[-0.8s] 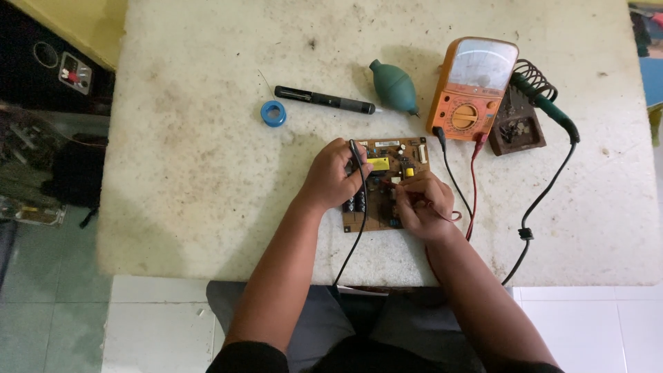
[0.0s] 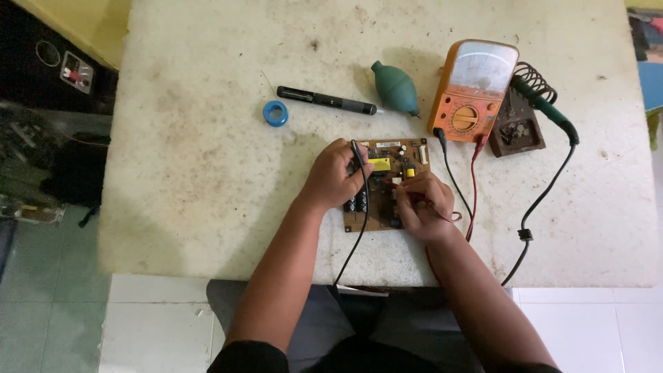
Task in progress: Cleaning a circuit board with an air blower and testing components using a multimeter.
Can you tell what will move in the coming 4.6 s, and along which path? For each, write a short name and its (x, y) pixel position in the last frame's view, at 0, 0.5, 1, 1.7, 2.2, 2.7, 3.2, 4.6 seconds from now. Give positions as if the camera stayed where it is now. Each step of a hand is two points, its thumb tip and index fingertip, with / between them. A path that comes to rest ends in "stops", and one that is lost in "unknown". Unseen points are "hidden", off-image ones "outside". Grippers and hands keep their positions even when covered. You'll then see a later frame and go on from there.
black multimeter probe: (357, 155) (358, 154) (359, 153) (320, 168) (318, 240) (326, 262) stops
red multimeter probe: (414, 196) (416, 196) (416, 197) (418, 188) (390, 241) (383, 243) (380, 238) (379, 237)
left hand: (370, 166)/(366, 161) (370, 166)/(364, 162) (371, 165)/(366, 162) (346, 170)/(340, 169) (337, 232)/(331, 232) (345, 244)/(342, 251) (345, 245)/(342, 251) (344, 241)/(341, 245)
right hand: (400, 187)/(405, 192) (400, 187)/(406, 191) (400, 187)/(406, 191) (403, 180)/(410, 181) (387, 244)/(400, 253) (375, 243)/(376, 248) (380, 240)/(382, 247) (380, 240)/(381, 248)

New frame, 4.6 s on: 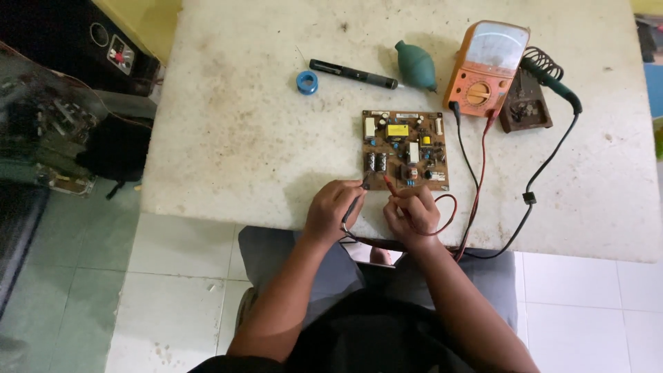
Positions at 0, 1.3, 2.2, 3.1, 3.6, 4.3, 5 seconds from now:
black multimeter probe: (351, 207) (350, 207) (351, 207) (350, 206) (348, 204) (350, 203) (378, 170)
red multimeter probe: (396, 194) (396, 193) (394, 193) (410, 204) (472, 189) (445, 197) (442, 197)
left hand: (365, 191)/(362, 193) (364, 190)/(362, 194) (365, 191)/(362, 194) (363, 192)/(360, 195) (362, 190)/(359, 194) (364, 190)/(361, 193) (395, 171)/(378, 165)
right hand: (396, 197)/(397, 203) (396, 198)/(395, 203) (395, 197)/(395, 202) (408, 203)/(411, 204) (465, 190)/(474, 192) (443, 197)/(447, 201) (441, 197)/(444, 202)

